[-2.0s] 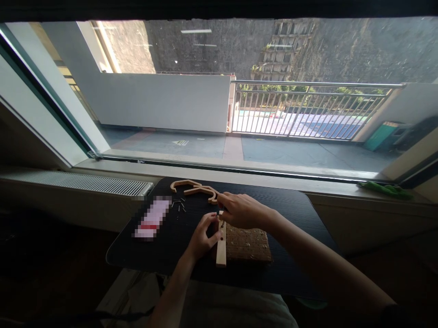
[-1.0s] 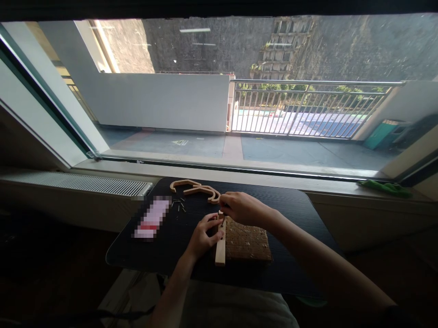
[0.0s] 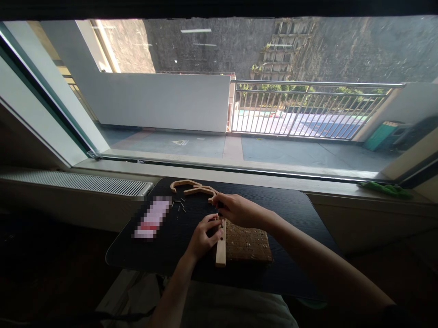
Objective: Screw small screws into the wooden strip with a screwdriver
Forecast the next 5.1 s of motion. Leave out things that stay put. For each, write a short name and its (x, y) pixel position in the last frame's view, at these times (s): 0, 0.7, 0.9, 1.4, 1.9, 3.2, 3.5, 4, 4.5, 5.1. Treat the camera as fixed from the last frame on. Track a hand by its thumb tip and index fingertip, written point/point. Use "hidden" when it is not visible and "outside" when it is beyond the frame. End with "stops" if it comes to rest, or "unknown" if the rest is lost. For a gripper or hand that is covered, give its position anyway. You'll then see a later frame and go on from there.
small black screwdriver: (220, 208) (221, 207) (221, 208) (220, 209) (219, 210) (221, 213) (221, 214) (228, 214) stops
straight wooden strip with holes: (221, 241) (222, 241) (222, 240) (222, 239) (221, 240) (221, 241) (221, 240) (230, 243) stops
left hand: (221, 230)/(224, 223) (221, 230)/(224, 223) (221, 230)/(224, 223) (220, 230)/(224, 223) (220, 230)/(224, 223) (220, 230)/(224, 223) (220, 230)/(225, 224) (227, 233)/(231, 227) stops
right hand: (220, 210)/(212, 207) (218, 211)/(212, 203) (219, 211)/(215, 206) (221, 210)/(210, 202) (223, 209)/(213, 202) (223, 213)/(210, 201) (223, 212)/(210, 200) (232, 213)/(220, 202) stops

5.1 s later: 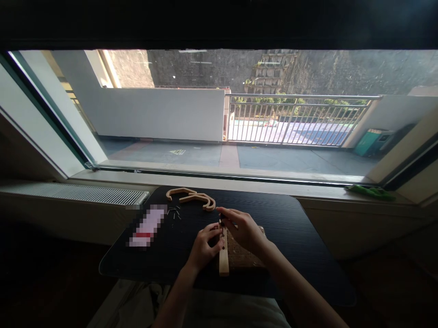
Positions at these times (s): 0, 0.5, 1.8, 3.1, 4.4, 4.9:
left hand: (222, 239)/(225, 233) (222, 240)/(225, 232) (222, 239)/(225, 231) outside (207, 290)/(209, 297) (213, 236)/(215, 233)
right hand: (225, 220)/(213, 209) (226, 218)/(216, 209) (229, 216)/(218, 206) (229, 215)/(220, 203) (231, 215)/(223, 204) (229, 216)/(220, 207)

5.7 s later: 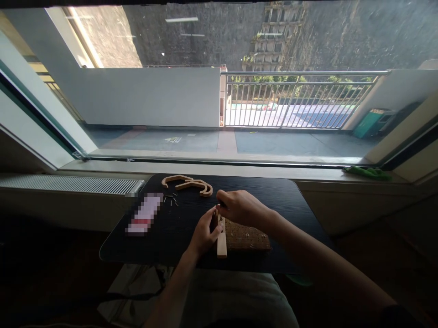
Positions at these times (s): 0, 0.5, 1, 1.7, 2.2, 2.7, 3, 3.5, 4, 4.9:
right hand: (219, 207)/(219, 203) (221, 209)/(220, 206) (221, 208)/(218, 209) (218, 208)/(223, 210) (220, 208)/(213, 205) (221, 207)/(216, 205) (221, 206)/(217, 204) (218, 204)/(221, 208) (220, 205)/(208, 199) (222, 203)/(214, 188)

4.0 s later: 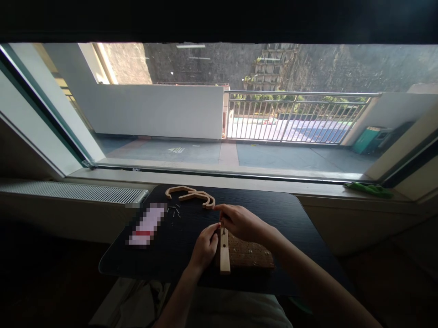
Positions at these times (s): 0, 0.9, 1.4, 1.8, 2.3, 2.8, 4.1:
right hand: (223, 218)/(211, 211) (225, 215)/(218, 200) (225, 219)/(215, 211) (224, 220)/(215, 212) (224, 222)/(216, 213) (223, 222)/(215, 213) (228, 215)/(222, 207)

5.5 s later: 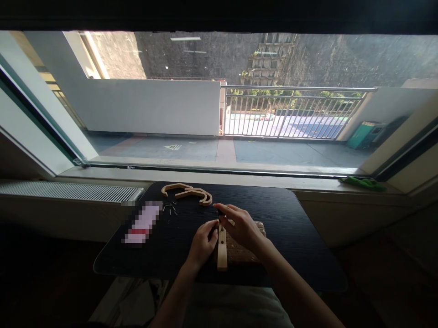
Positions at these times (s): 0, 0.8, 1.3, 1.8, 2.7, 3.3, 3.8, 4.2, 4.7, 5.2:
right hand: (221, 217)/(211, 205) (225, 219)/(215, 207) (223, 218)/(211, 207) (225, 213)/(215, 202) (224, 215)/(216, 204) (224, 213)/(212, 202) (221, 215)/(212, 205) (220, 215)/(218, 211) (221, 216)/(222, 217) (221, 216)/(223, 219)

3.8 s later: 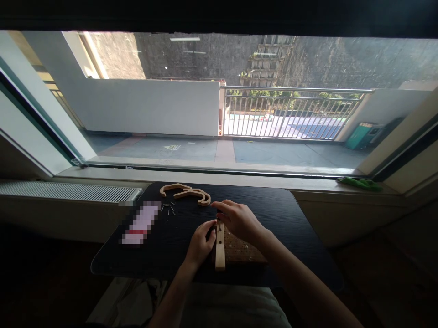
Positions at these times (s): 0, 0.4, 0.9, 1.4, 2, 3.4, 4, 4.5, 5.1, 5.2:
small black screwdriver: (220, 214) (220, 214) (221, 215) (221, 216) (220, 218) (220, 222) (220, 224) (220, 225) (220, 217) (220, 217)
right hand: (219, 215)/(210, 205) (218, 215)/(216, 211) (219, 216)/(220, 216) (219, 216)/(221, 219) (219, 218)/(221, 219) (215, 217)/(214, 220) (213, 216)/(212, 219) (217, 217)/(212, 217) (219, 217)/(216, 216) (219, 217)/(216, 215)

